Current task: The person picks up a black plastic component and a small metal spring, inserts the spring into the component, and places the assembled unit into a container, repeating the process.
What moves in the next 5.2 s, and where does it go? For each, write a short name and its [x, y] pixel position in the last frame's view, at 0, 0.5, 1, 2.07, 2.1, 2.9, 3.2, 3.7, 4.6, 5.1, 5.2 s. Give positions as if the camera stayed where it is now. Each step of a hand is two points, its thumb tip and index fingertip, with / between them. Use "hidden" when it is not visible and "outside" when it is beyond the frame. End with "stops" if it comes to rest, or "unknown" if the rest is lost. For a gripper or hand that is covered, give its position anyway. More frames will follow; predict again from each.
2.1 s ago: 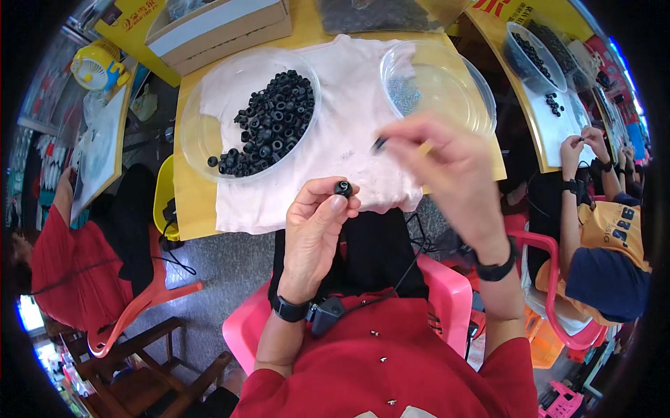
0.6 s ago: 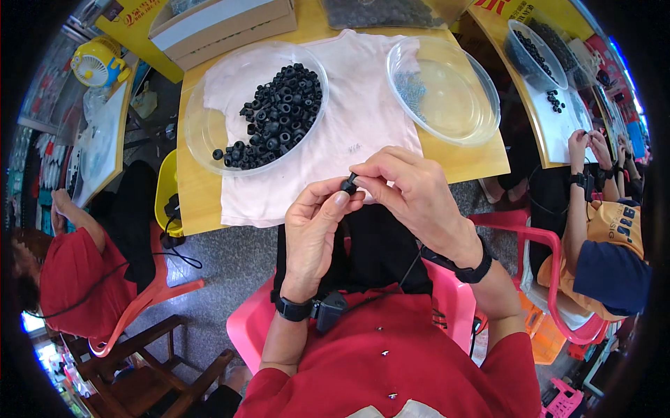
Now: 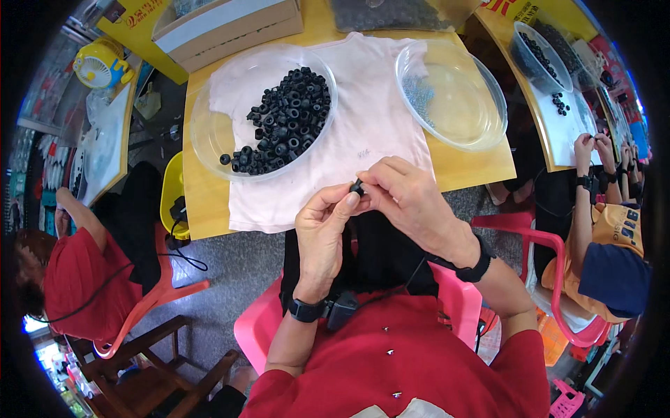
round black plastic housing: [356, 190] [359, 195] [349, 189] [363, 202] [362, 201] [369, 149] outside hidden hidden hidden hidden
left hand: [351, 196]/[353, 185] [350, 200]/[353, 191] [341, 193]/[341, 183] [357, 206]/[361, 201] [357, 206]/[362, 202] [323, 176]/[353, 173] [238, 136]/[243, 129] [300, 93]/[288, 74] [292, 133]/[294, 118] [309, 125]/[310, 108] [308, 124]/[311, 107]
right hand: [369, 189]/[372, 181] [367, 205]/[373, 196] [358, 207]/[367, 198] [362, 214]/[374, 195] [362, 213]/[376, 195] [365, 158]/[389, 144] outside [329, 114]/[333, 92] [340, 110]/[337, 99] [384, 157]/[381, 143] [381, 157]/[377, 149]

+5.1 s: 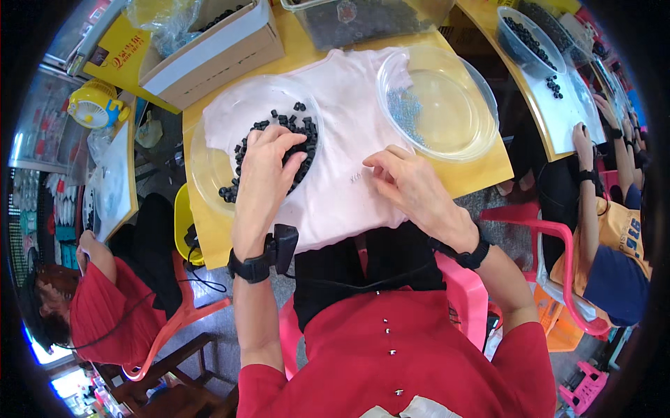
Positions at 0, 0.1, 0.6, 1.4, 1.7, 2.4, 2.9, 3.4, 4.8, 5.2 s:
round black plastic housing: hidden hidden hidden [337, 183] [368, 195] [367, 206] [343, 205] [350, 206] [352, 195] [356, 193]
small metal spring: hidden hidden hidden [378, 185] [380, 197] [357, 201] [345, 204] [353, 206] [353, 192] hidden
left hand: [301, 156]/[300, 139] [300, 156]/[300, 138] [290, 156]/[291, 140] [328, 190]/[333, 164] [363, 204]/[360, 182] [358, 212]/[364, 192] [334, 211]/[338, 196] [340, 212]/[346, 196] [344, 205]/[346, 188] [348, 201]/[350, 186]
right hand: [377, 178]/[373, 164] [374, 178]/[369, 171] [370, 185]/[369, 182] [387, 192]/[385, 182] [392, 202]/[391, 193] [371, 205]/[364, 189] [309, 108]/[313, 101] [298, 116]/[296, 109] [369, 185]/[369, 176] [368, 189]/[370, 181]

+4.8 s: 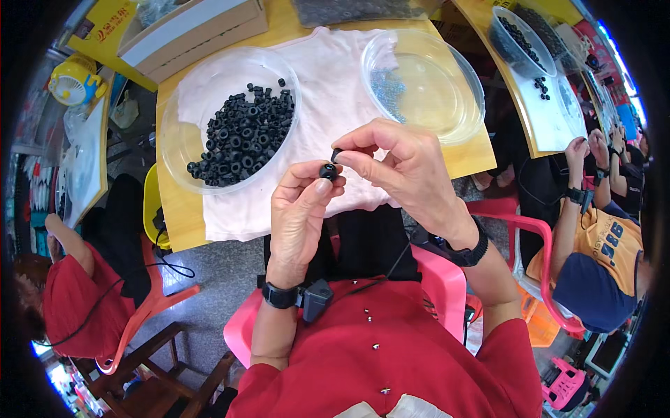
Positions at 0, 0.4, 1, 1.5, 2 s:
round black plastic housing: [328, 171] [332, 170] [337, 164] [341, 167] [337, 163]
left hand: [319, 182]/[321, 164] [323, 178]/[325, 162] [331, 173]/[331, 159] [335, 175]/[335, 162] [330, 175]/[329, 161]
right hand: [347, 159]/[348, 150] [346, 164]/[349, 157] [355, 161]/[357, 154] [358, 164]/[362, 158] [351, 177]/[355, 161]

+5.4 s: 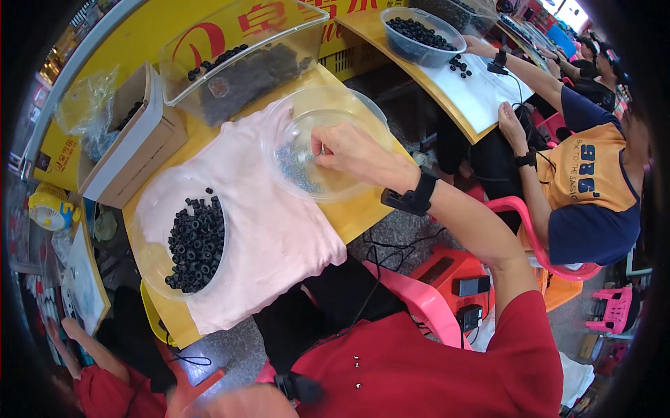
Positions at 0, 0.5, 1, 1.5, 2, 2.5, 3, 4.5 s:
tangled bunch of metal springs: hidden hidden [307, 212] [273, 235] [274, 232] [273, 235] [282, 231] [281, 239]
right hand: [322, 157]/[323, 149] [335, 158]/[338, 151] [311, 209]/[309, 212] [276, 239]/[281, 243] [291, 232]/[292, 230] [280, 239]/[281, 234] [291, 232]/[292, 225] [291, 239]/[292, 235]

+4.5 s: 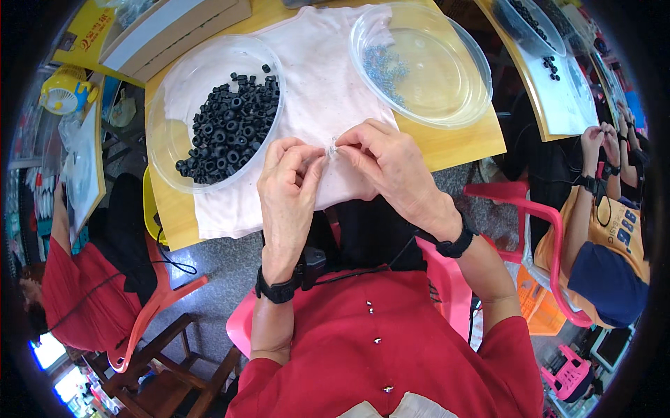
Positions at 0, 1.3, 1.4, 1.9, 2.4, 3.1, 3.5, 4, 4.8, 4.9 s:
round black plastic housing: hidden [209, 138] [212, 137] [204, 134] [301, 189] [310, 198] [314, 202] [317, 204] [295, 186] [298, 191]
small metal spring: hidden hidden hidden hidden [343, 229] [331, 195] [326, 201] [313, 193] [297, 185] [301, 190]
left hand: [320, 162]/[318, 155] [222, 137]/[213, 129] [223, 136]/[214, 130] [204, 141]/[196, 132] [286, 200]/[292, 166] [306, 211]/[298, 184] [316, 214]/[310, 186] [317, 214]/[314, 190] [288, 195]/[294, 178] [291, 198]/[297, 181]
right hand: [348, 152]/[350, 147] [561, 185]/[558, 181] [567, 173]/[567, 169] [586, 145]/[592, 141] [364, 240]/[363, 220] [349, 199]/[347, 186] [346, 203]/[344, 190] [350, 208]/[329, 194] [274, 66]/[276, 60] [274, 67]/[278, 62]

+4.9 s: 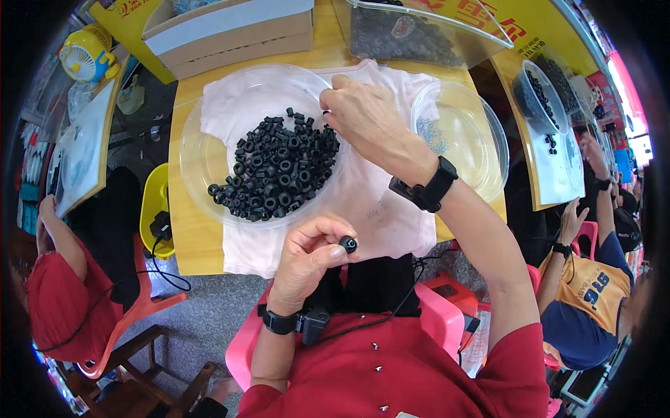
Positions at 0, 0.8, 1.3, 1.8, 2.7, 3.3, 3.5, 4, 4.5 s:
round black plastic housing: [348, 245] [342, 237] [358, 243] [379, 243] [386, 240] [381, 241] [381, 241] [376, 231] [379, 235]
small metal spring: [351, 245] [344, 236] [360, 242] [382, 239] hidden hidden hidden hidden hidden
small black plastic plunger: [326, 113] [402, 208] [400, 221] [397, 239] [396, 236] [391, 236] [390, 236] [384, 224] [383, 228]
left hand: [341, 251]/[347, 236] [335, 244]/[342, 227] [350, 248]/[357, 225] [371, 253]/[376, 231] [380, 249]/[382, 231] [368, 248]/[376, 232] [368, 248]/[375, 232] [366, 238]/[372, 224] [366, 240]/[369, 227]
right hand: [331, 113]/[334, 109] [414, 221]/[414, 211] [412, 220]/[404, 208] [408, 245]/[400, 232] [406, 242]/[403, 231] [403, 240]/[402, 231] [401, 242]/[402, 234] [396, 230]/[401, 225] [391, 231]/[390, 225]

